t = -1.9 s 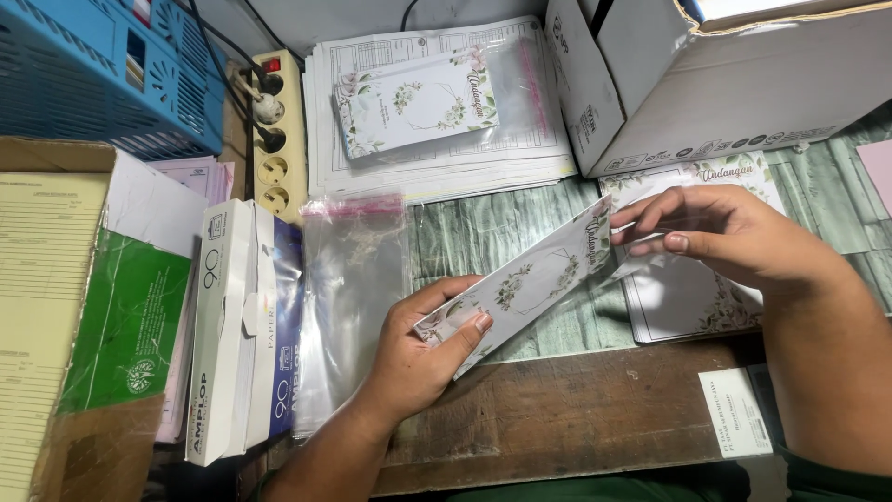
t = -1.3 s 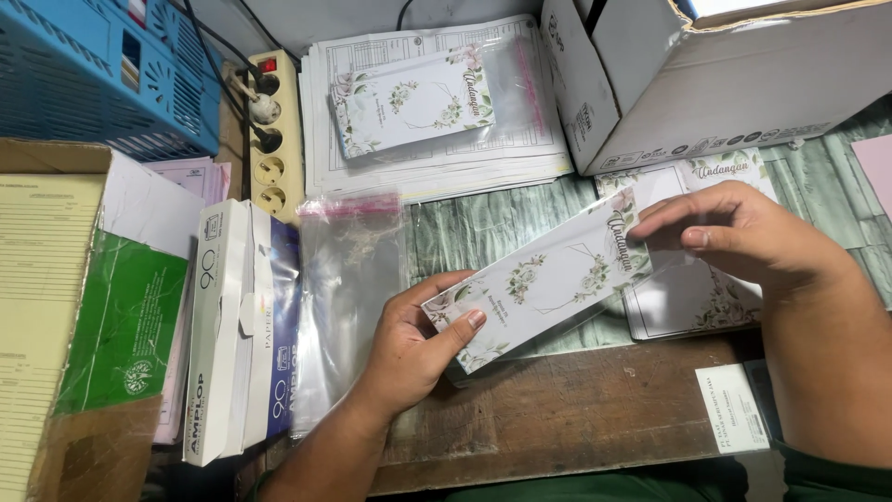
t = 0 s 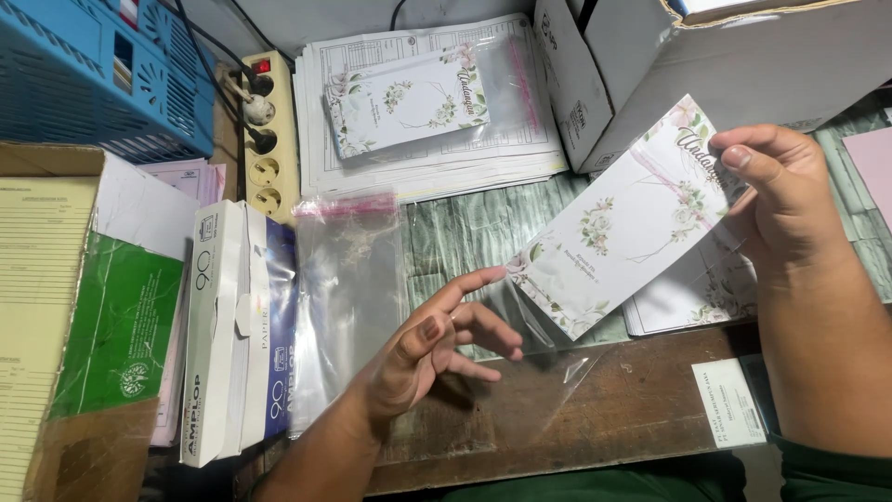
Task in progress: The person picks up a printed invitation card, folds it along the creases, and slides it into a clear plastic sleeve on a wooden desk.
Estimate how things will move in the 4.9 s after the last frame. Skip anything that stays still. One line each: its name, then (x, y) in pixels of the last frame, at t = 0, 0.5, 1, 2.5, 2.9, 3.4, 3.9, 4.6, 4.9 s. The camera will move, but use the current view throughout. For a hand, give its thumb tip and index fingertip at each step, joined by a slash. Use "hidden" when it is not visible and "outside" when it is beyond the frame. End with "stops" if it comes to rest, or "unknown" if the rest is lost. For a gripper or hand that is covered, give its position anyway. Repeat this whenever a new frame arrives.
floral invitation card: (623, 223) (602, 282) (581, 271) (633, 187) (650, 163) (637, 173) (619, 208) (566, 319) (557, 321)
clear plastic sleeve: (592, 272) (565, 327) (553, 317) (517, 295) (363, 320) (356, 324) (357, 326) (359, 313) (359, 313)
left hand: (440, 325)/(501, 276) (496, 343)/(500, 282) (497, 333)/(502, 300) (464, 307)/(469, 267) (344, 302)/(362, 283) (317, 354)/(334, 298) (406, 343)/(376, 302) (587, 434)/(514, 272) (576, 413)/(508, 261)
right hand: (724, 152)/(723, 142) (678, 199)/(679, 182) (661, 203)/(660, 185) (707, 157)/(750, 95) (730, 142)/(786, 86) (712, 153)/(763, 98) (693, 183)/(711, 121) (605, 357)/(576, 213) (600, 333)/(573, 210)

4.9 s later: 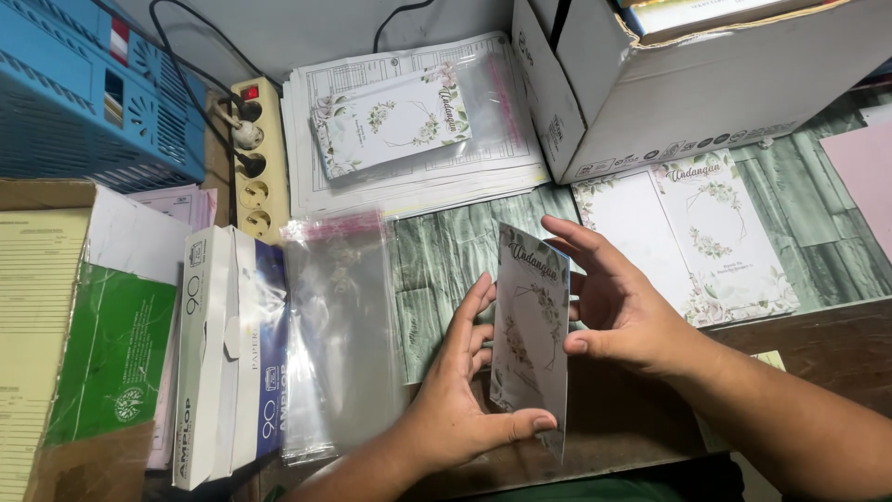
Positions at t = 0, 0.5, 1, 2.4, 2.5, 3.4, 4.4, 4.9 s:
floral invitation card: (531, 332) (517, 339) (509, 329) (505, 296) (504, 293) (542, 313) (498, 316) (502, 322)
left hand: (550, 422)/(485, 275) (552, 421)/(486, 277) (540, 408)/(474, 271) (498, 389)/(445, 264) (497, 392)/(451, 266) (500, 355)/(409, 278) (468, 327)/(410, 242) (456, 319)/(406, 239)
right hand: (569, 343)/(545, 223) (542, 399)/(511, 261) (544, 374)/(529, 239) (561, 289)/(576, 219) (547, 278)/(548, 259) (611, 334)/(559, 302) (521, 357)/(498, 307) (509, 348)/(497, 302)

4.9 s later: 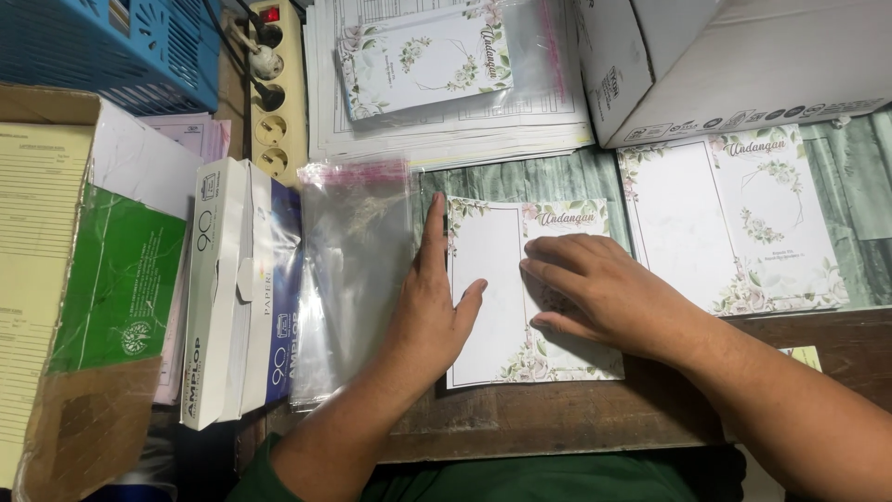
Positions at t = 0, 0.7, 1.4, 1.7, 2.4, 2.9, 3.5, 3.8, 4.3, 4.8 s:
right hand: (533, 319)/(524, 270) (538, 370)/(528, 317) (567, 429)/(524, 376) (546, 378)/(524, 311) (524, 285)/(525, 235) (521, 366)/(531, 244) (525, 318)/(532, 243) (528, 302)/(532, 244) (543, 313)/(537, 288) (558, 332)/(532, 315)

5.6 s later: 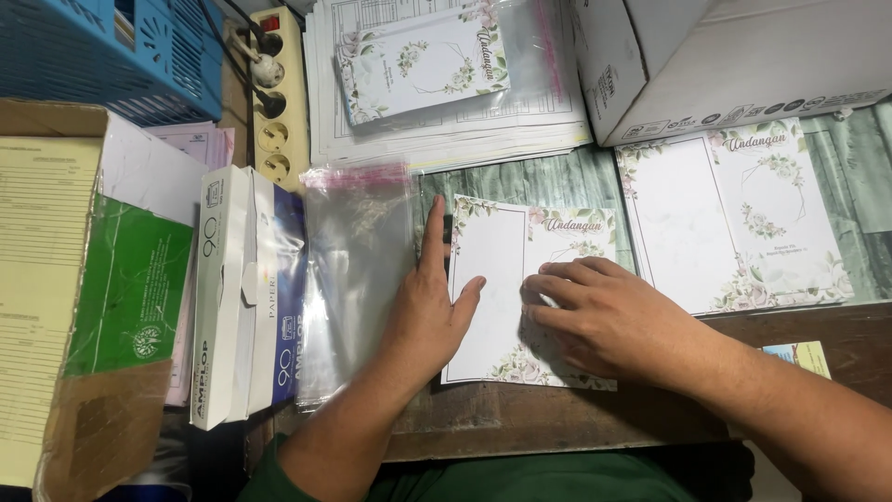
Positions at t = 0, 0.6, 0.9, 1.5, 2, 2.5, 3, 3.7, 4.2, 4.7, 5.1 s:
floral invitation card: (527, 293) (524, 294) (524, 294) (548, 272) (546, 254) (542, 270) (544, 282) (548, 196) (550, 186) (559, 169) (588, 151)
left hand: (483, 282)/(439, 197) (481, 284)/(434, 203) (481, 284)/(435, 204) (490, 281)/(420, 207) (465, 259)/(450, 245) (459, 255)/(450, 266) (450, 254)/(450, 257) (462, 264)/(447, 261) (470, 266)/(445, 253) (472, 267)/(447, 260) (494, 285)/(455, 281)
right hand: (566, 344)/(530, 317) (552, 400)/(522, 371) (568, 423)/(519, 384) (622, 240)/(686, 127) (637, 224)/(648, 222) (645, 234)/(657, 218) (645, 220)/(650, 215) (637, 247)/(631, 203) (619, 246)/(617, 230) (622, 247)/(614, 214) (594, 266)/(587, 242)

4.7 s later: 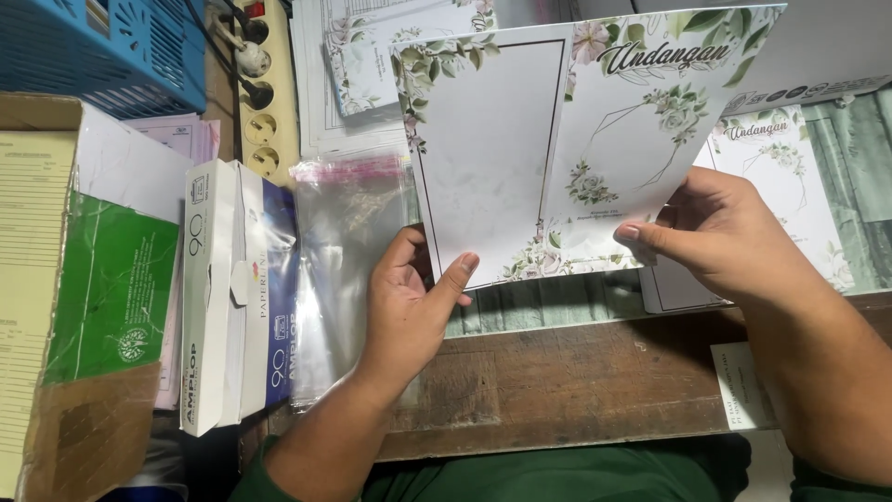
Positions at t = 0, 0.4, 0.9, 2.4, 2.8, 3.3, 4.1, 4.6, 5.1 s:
floral invitation card: (560, 156) (591, 136) (553, 161) (731, 212) stops
floral invitation card: (414, 50) (414, 50) (414, 50) (414, 50) (399, 52) (407, 93) (510, 244) (536, 247) (537, 251)
clear plastic sleeve: (435, 28) (435, 28) (435, 28) (435, 28) (421, 47) (418, 93) (533, 286) (586, 258) (574, 257)
left hand: (472, 259)/(446, 252) (494, 277)/(453, 273) (500, 277)/(480, 295) (539, 362)/(512, 357) (531, 357)/(511, 349) (532, 357)/(522, 342) (434, 269)/(473, 225) (444, 291)/(460, 279) (444, 299)/(460, 287)
right hand: (625, 236)/(617, 202) (597, 256)/(589, 231) (628, 233)/(624, 186) (630, 228)/(631, 206) (488, 125)/(438, 70) (477, 124)/(476, 116) (613, 283)/(609, 260) (714, 219)/(672, 131) (692, 225)/(671, 159)

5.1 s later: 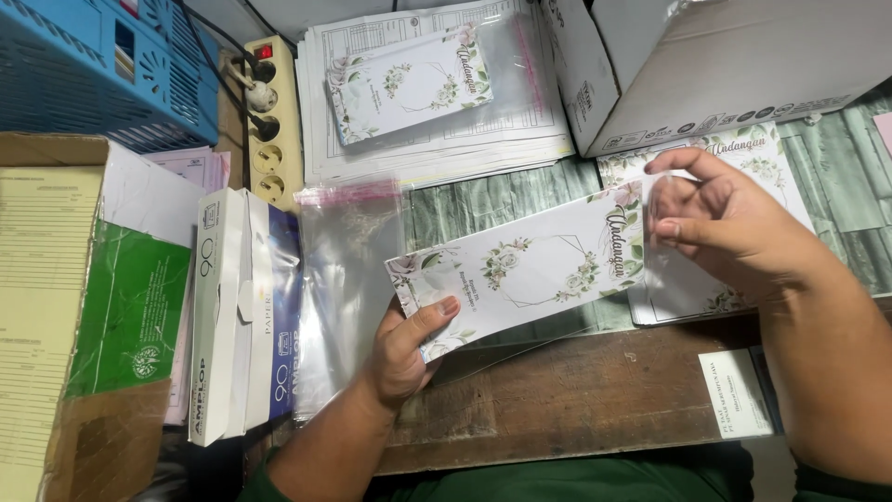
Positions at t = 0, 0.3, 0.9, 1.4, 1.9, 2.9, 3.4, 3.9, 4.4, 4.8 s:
floral invitation card: (521, 265) (513, 260) (511, 260) (512, 264) (528, 268) (574, 234) (593, 250) (631, 176) (623, 172) (605, 200)
clear plastic sleeve: (541, 268) (536, 262) (539, 260) (542, 267) (558, 277) (581, 256) (571, 294) (347, 303) stops
left hand: (439, 313)/(454, 302) (445, 304)/(458, 293) (457, 301)/(475, 278) (454, 301)/(471, 276) (431, 283)/(429, 298) (440, 272)/(409, 214) (402, 332)/(442, 302) (295, 348)/(293, 347) (347, 370)/(353, 377) (348, 398)/(355, 371)
right hand: (668, 238)/(645, 177) (673, 215)/(677, 195) (682, 214)/(647, 193) (736, 201)/(651, 233) (721, 236)/(628, 248) (753, 221)/(690, 216) (792, 204)/(725, 230) (739, 183)/(713, 170) (745, 212)/(714, 168) (733, 188)/(694, 191)

